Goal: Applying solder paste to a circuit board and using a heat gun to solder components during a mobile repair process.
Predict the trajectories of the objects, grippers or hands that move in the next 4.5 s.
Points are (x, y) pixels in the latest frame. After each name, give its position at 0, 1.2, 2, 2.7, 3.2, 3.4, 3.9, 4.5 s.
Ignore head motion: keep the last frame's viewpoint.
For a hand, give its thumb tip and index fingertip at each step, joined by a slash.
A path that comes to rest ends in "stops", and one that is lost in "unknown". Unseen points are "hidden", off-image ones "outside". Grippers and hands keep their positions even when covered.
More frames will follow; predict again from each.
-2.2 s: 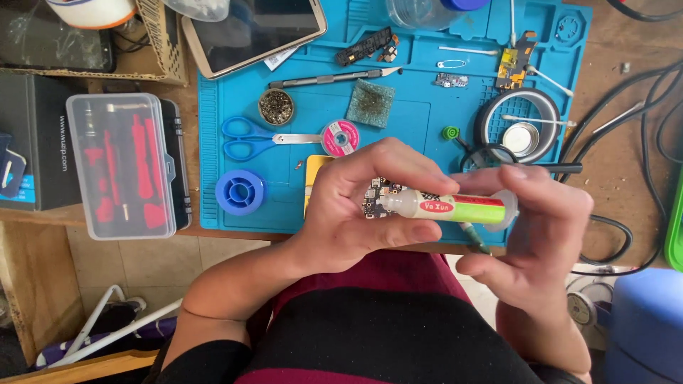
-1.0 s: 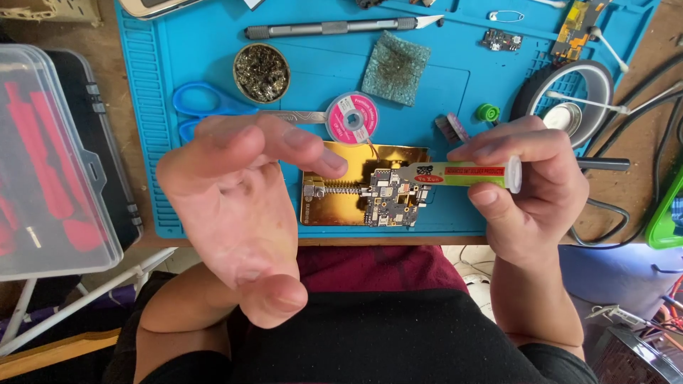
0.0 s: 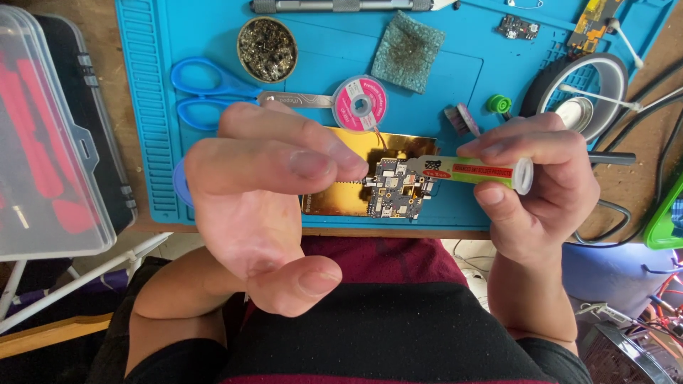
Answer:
solder paste syringe with green and red label: (472, 171) (472, 167) (464, 188) (465, 195) (457, 197) (458, 199) (456, 198) (473, 165)
left hand: (331, 267)/(313, 174) (332, 268)/(330, 178) (336, 264)/(343, 183) (342, 258)/(352, 184) (342, 260)/(354, 187) (342, 260)/(354, 190) (342, 259)/(351, 188) (336, 260)/(349, 184)
right hand: (489, 185)/(499, 156) (492, 172)/(511, 145) (467, 208)/(507, 181) (474, 219)/(510, 188) (464, 220)/(498, 195) (463, 222)/(497, 198) (463, 221)/(498, 196) (500, 172)/(514, 146)

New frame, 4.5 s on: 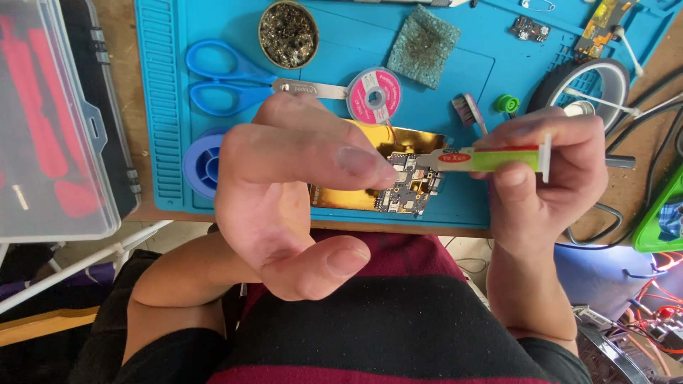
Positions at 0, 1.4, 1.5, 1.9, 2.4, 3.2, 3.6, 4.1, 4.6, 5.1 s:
solder paste syringe with green and red label: (485, 160) (470, 166) (478, 163) (472, 171) (468, 175) (472, 174) (476, 182) (473, 181) (471, 174) (490, 171)
right hand: (514, 167)/(524, 143) (469, 175)/(497, 148) (475, 170)/(504, 145) (476, 180)/(498, 152) (472, 186)/(495, 159) (477, 183)/(503, 161) (474, 191)/(504, 170) (473, 193)/(501, 168) (474, 184)/(503, 164) (498, 180)/(525, 162)

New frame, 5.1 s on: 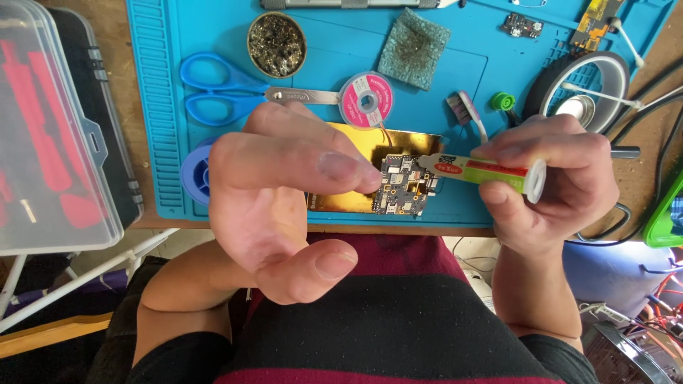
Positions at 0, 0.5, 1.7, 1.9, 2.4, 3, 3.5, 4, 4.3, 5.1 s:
solder paste syringe with green and red label: (482, 172) (463, 184) (470, 183) (471, 176) (553, 189) (584, 150) (520, 160) (589, 160) (572, 135) (532, 93)
left hand: (348, 251)/(355, 177) (349, 251)/(351, 173) (348, 250)/(348, 174) (347, 251)/(347, 175) (346, 245)/(345, 169) (401, 254)/(404, 209) (398, 264)/(419, 231) (530, 149)/(563, 124) (490, 133)/(492, 124) (476, 161)/(480, 138)
right hand: (490, 181)/(518, 161) (465, 196)/(492, 172) (477, 196)/(502, 174) (478, 191)/(509, 170) (601, 220)/(606, 176) (608, 210)/(657, 174) (585, 206)/(572, 160) (632, 196)/(663, 178) (642, 166)/(645, 132) (547, 111)/(583, 90)

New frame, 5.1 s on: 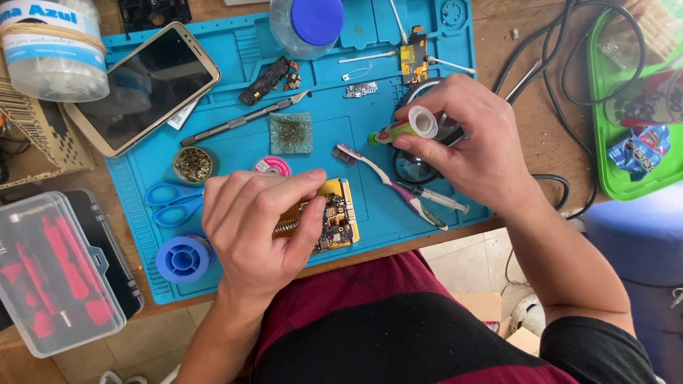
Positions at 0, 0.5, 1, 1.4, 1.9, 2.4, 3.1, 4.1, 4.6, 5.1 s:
solder paste syringe with green and red label: (403, 128) (395, 139) (393, 136) (411, 83) (381, 49) (369, 71) stops
small green cap: (374, 139) (374, 139) (374, 139) (380, 89) (338, 50) (332, 67) stops
clear plastic water bottle with blue cap: (304, 23) (304, 23) (304, 23) (304, 23) (304, 23) (304, 23) (126, 157) outside outside outside
left hand: (319, 193)/(319, 178) (319, 194)/(319, 178) (322, 199)/(322, 182) (324, 204)/(322, 188) (330, 213)/(325, 197) (339, 221)/(342, 209) (343, 218)/(352, 215) (347, 286)/(340, 276) (326, 331)/(348, 248) (346, 280)/(350, 248)
right hand: (392, 141)/(406, 120) (378, 152)/(395, 128) (376, 151)/(398, 130) (390, 110)/(433, 73) (410, 50)/(417, 42) (326, 94)/outside (180, 200)/(80, 57) outside (502, 38)/(464, 64) outside

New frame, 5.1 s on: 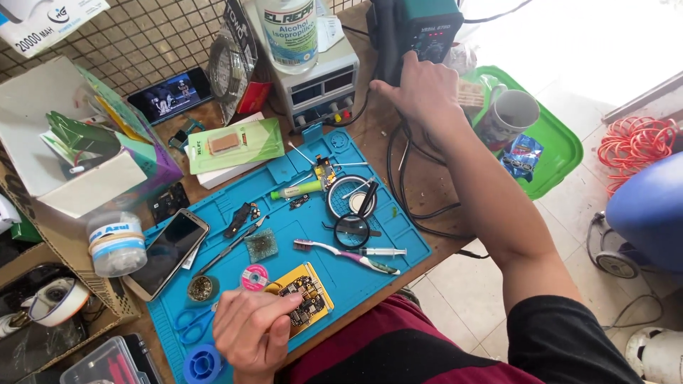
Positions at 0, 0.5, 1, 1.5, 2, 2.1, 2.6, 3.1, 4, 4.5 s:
black heat gun with metal nozzle: (388, 34) (389, 37) (393, 63) (396, 89) (294, 245) (274, 245) (116, 264) (205, 237) (335, 153) (312, 247)
left hand: (286, 315)/(296, 299) (277, 316)/(290, 304) (272, 319)/(287, 306) (273, 318)/(289, 305) (315, 285)/(308, 244) (315, 281)/(307, 230) (204, 280)/(184, 223) (231, 281)/(237, 198) (289, 264)/(295, 251) (321, 266)/(318, 234)
right hand: (371, 81)/(412, 72) (374, 76)/(405, 60) (379, 121)/(407, 109) (386, 184)/(408, 144) (331, 310)/(327, 240) (328, 310)/(321, 238) (406, 331)/(381, 304) (364, 258)/(297, 209) (420, 183)/(384, 160) (402, 238)/(370, 210)

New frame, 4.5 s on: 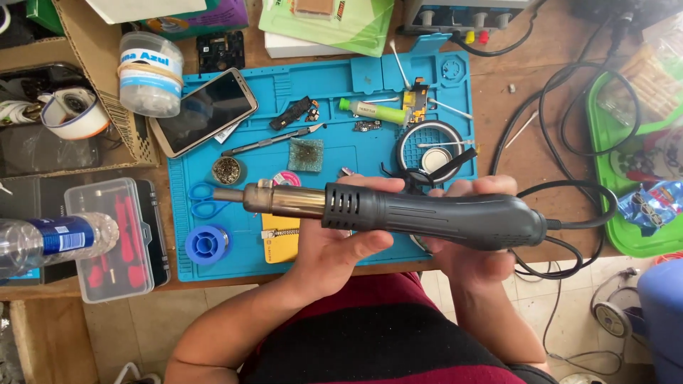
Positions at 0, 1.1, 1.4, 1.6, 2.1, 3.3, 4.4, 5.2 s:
black heat gun with metal nozzle: (390, 211) (390, 210) (405, 208) (396, 200) (448, 219) (465, 214) (355, 248) (354, 240)
black tweezers: hidden hidden (360, 158) (341, 161) (251, 217) (301, 315) (328, 284) (329, 292)
left hand: (386, 235)/(393, 188) (384, 173)/(359, 179) (353, 149)/(328, 165) (315, 160)/(310, 157) (219, 216)/(214, 242) (310, 315)/(309, 304) (326, 281)/(348, 285) (331, 293)/(331, 298)
right hand: (507, 259)/(475, 195) (439, 250)/(421, 187) (453, 252)/(424, 183) (475, 253)/(448, 180) (554, 256)/(499, 201) (546, 248)/(508, 204) (403, 308)/(414, 259) (403, 307)/(419, 256)

